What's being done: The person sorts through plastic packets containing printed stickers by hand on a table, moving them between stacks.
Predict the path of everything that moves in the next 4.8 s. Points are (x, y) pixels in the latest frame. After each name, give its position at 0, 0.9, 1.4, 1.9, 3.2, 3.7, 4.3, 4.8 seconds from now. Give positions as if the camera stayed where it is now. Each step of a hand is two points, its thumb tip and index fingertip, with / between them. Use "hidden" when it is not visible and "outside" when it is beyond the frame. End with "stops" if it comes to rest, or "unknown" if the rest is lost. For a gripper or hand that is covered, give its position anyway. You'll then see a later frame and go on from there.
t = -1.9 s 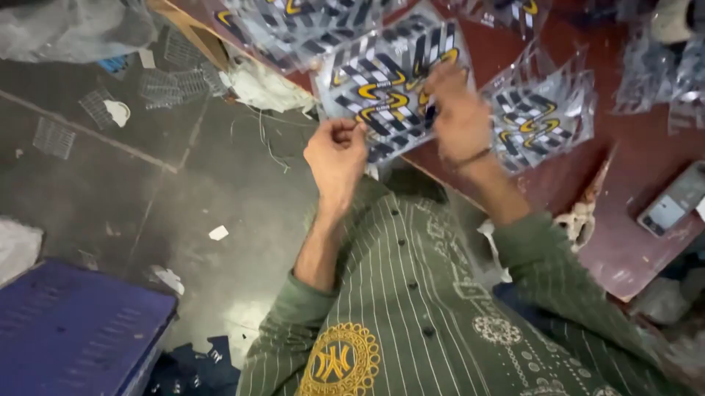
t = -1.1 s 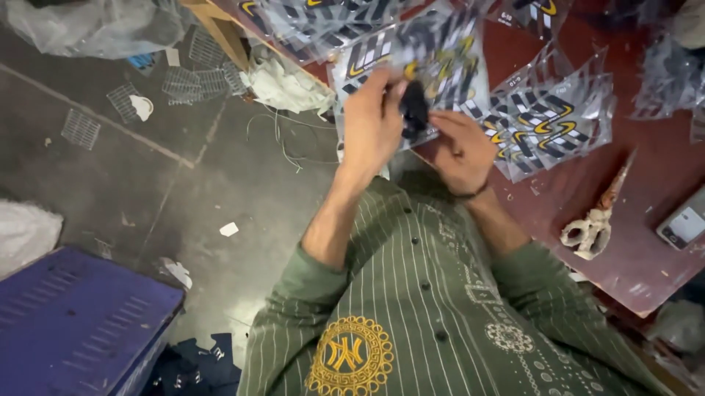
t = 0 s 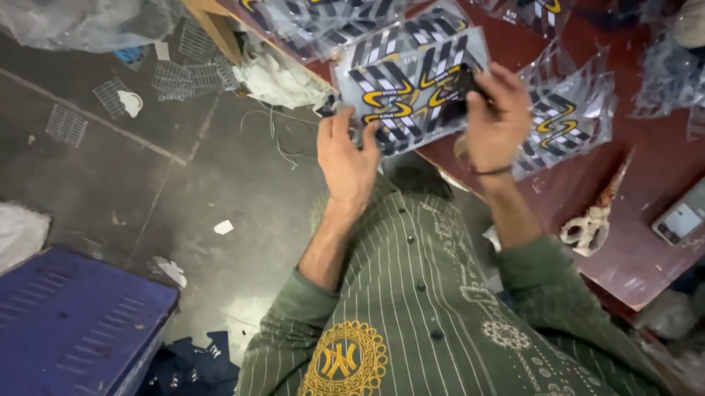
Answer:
small black cloth: (467, 88) (382, 136) (402, 95) (426, 48) hidden hidden hidden (444, 89)
striped sticker packet with yellow swooshes: (413, 93) (414, 81) (414, 90) (398, 91) hidden hidden hidden hidden
striped sticker packet with yellow swooshes: hidden hidden hidden hidden (414, 84) (411, 90) (404, 97) (403, 85)
left hand: (373, 124)/(352, 109) (370, 120)/(360, 122) (370, 131)/(364, 138) (362, 121)/(358, 128) (372, 121)/(358, 124) (363, 130)/(357, 132) (362, 134)/(354, 136) (371, 128)/(353, 122)
right hand: (474, 95)/(481, 77) (406, 145)/(404, 125) (403, 104)/(407, 72) (411, 80)/(405, 50) (428, 131)/(432, 100) (402, 124)/(391, 98) (417, 67)/(409, 48) (459, 118)/(446, 82)

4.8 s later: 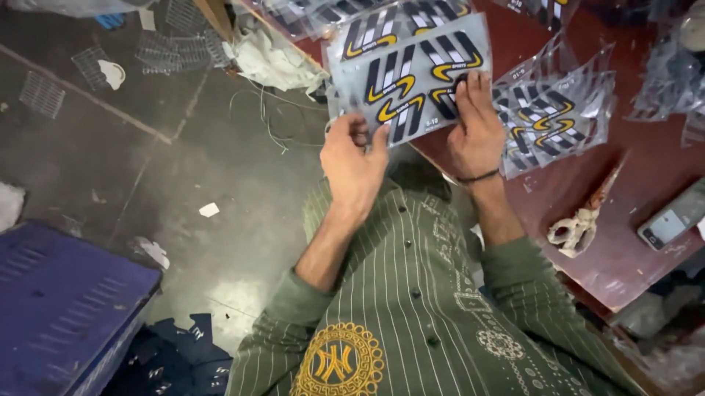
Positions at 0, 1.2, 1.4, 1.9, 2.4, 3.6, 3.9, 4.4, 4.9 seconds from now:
small black cloth: (458, 88) (488, 93) hidden hidden hidden (353, 110) (423, 120) (520, 133) (486, 143)
striped sticker packet with yellow swooshes: (416, 81) (430, 66) (424, 80) (424, 61) hidden hidden hidden hidden hidden
striped sticker packet with yellow swooshes: hidden hidden hidden hidden (416, 86) (434, 87) (421, 90) hidden hidden
left hand: (380, 126)/(362, 118) (364, 74)/(372, 48) (361, 47)/(356, 45) (391, 26)/(379, 16) outside (362, 121)/(338, 72) (370, 129)/(350, 88) (355, 0)/outside (404, 117)/(397, 98)
right hand: (471, 120)/(461, 82) (503, 116)/(502, 88) (462, 151)/(456, 126) (373, 157)/(368, 130) (391, 160)/(377, 133) (394, 94)/(385, 62) (428, 121)/(416, 94) (531, 147)/(537, 129) (501, 160)/(503, 144)

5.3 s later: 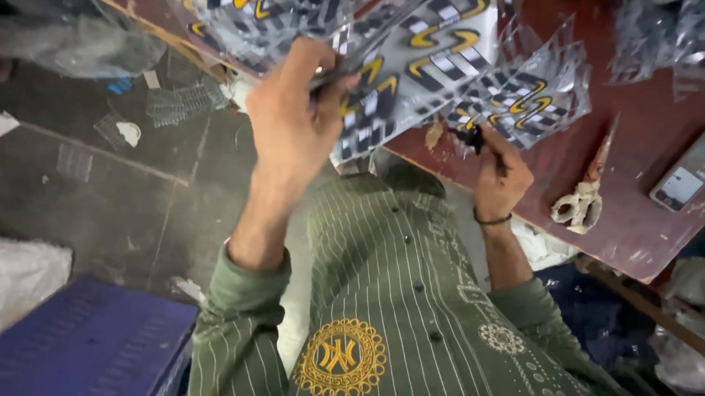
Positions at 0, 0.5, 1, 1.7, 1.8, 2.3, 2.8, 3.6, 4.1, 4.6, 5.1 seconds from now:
small black cloth: (471, 136) (494, 162) (522, 150) hidden hidden hidden (400, 81) (401, 83) (414, 86) (451, 89) (380, 83)
striped sticker packet with yellow swooshes: hidden (385, 66) (385, 66) (347, 65) (342, 71) (359, 66) (346, 72) (355, 66) (353, 70) hidden hidden
right hand: (487, 148)/(488, 131) (504, 177)/(509, 163) (536, 166)/(543, 150) (354, 120)/(365, 89) (351, 97)/(336, 76) (363, 99)/(348, 68) (424, 111)/(412, 85) (421, 104)/(409, 83) (438, 105)/(432, 86) (474, 97)/(478, 82) (369, 122)/(362, 88)

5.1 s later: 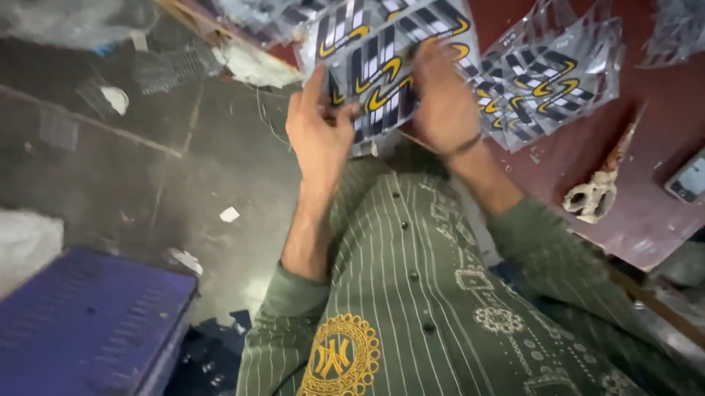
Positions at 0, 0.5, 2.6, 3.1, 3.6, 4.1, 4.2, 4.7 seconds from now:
small black cloth: (428, 75) (352, 65) (498, 111) (498, 111) (498, 111) (498, 111) (498, 111) (504, 124)
striped sticker packet with yellow swooshes: (405, 66) (414, 51) hidden hidden hidden hidden hidden hidden
bunch of striped sticker packets: hidden hidden (392, 66) (394, 95) outside outside outside hidden
left hand: (353, 105)/(324, 65) (356, 100)/(330, 55) (350, 128)/(312, 103) (358, 127)/(317, 112) (355, 152)/(308, 136) (339, 165)/(310, 154) (343, 162)/(314, 150) (356, 78)/(314, 50)
right hand: (402, 113)/(399, 75) (395, 65)/(379, 38) (415, 11)/outside (443, 116)/(456, 75) (574, 76)/(586, 7) outside outside (522, 128)/(512, 112)

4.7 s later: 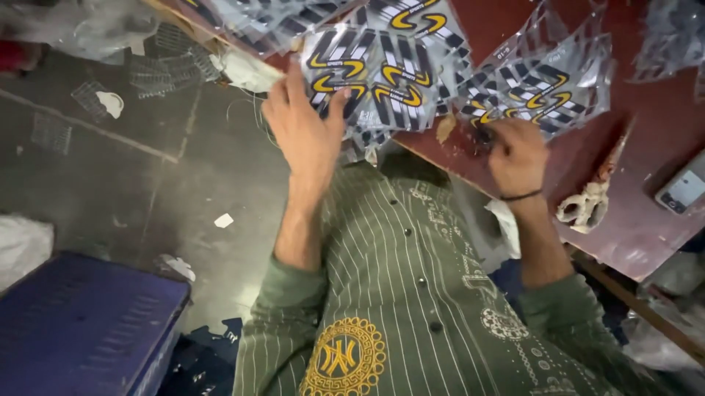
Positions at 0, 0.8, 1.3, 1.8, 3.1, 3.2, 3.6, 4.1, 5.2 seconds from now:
small black cloth: (485, 135) (417, 72) hidden hidden hidden hidden (454, 123) (459, 98) hidden
striped sticker packet with yellow swooshes: (369, 77) (384, 64) (394, 69) (399, 55) (438, 65) (460, 42) hidden hidden hidden
striped sticker packet with yellow swooshes: hidden hidden hidden hidden hidden hidden (379, 60) (396, 64) hidden
left hand: (340, 89)/(298, 61) (341, 87)/(326, 61) (333, 115)/(334, 69) (341, 79)/(323, 51) (397, 51)/(393, 24) (384, 50)/(374, 22) (326, 49)/(293, 27) (355, 74)/(344, 70) (365, 85)/(349, 49)
right hand: (502, 139)/(493, 124) (387, 113)/(390, 64) (387, 71)/(363, 42) (398, 152)/(375, 118) (356, 124)/(351, 97) (356, 123)/(350, 95) (474, 124)/(458, 100) (469, 99)/(460, 80) (455, 95)/(462, 88)

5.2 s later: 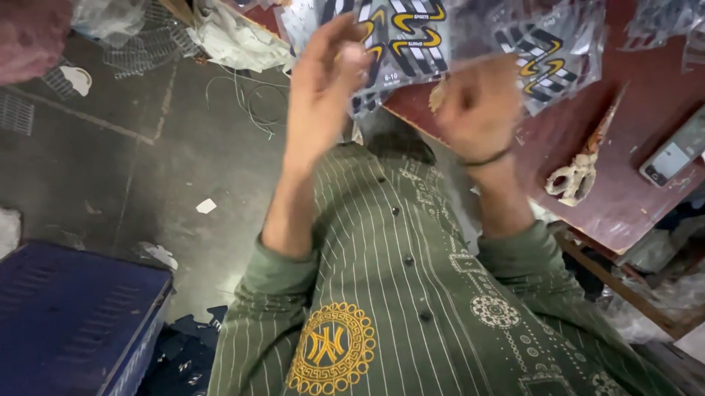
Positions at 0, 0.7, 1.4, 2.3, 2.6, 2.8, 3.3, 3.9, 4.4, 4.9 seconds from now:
small black cloth: hidden (412, 48) hidden (526, 76) (459, 59) (467, 54) (454, 15) hidden hidden (484, 35)
striped sticker packet with yellow swooshes: (394, 38) (379, 43) (376, 40) hidden hidden hidden hidden hidden hidden hidden
striped sticker packet with yellow swooshes: hidden hidden hidden (384, 42) (377, 37) (376, 30) (381, 26) (369, 36) (375, 25) hidden
left hand: (362, 55)/(344, 16) (328, 76)/(319, 75) (334, 79)/(327, 85) outside (326, 69)/(298, 55) (340, 69)/(314, 55) (324, 50)/(291, 11) (322, 52)/(290, 34) (324, 53)/(303, 41) unknown
right hand: (457, 69)/(465, 61) (415, 87)/(418, 57) (350, 81)/(339, 37) (537, 83)/(543, 64) (439, 56)/(453, 48) (439, 51)/(453, 48) (446, 12)/outside (390, 11)/outside (393, 59)/(369, 24) (505, 24)/(498, 10)

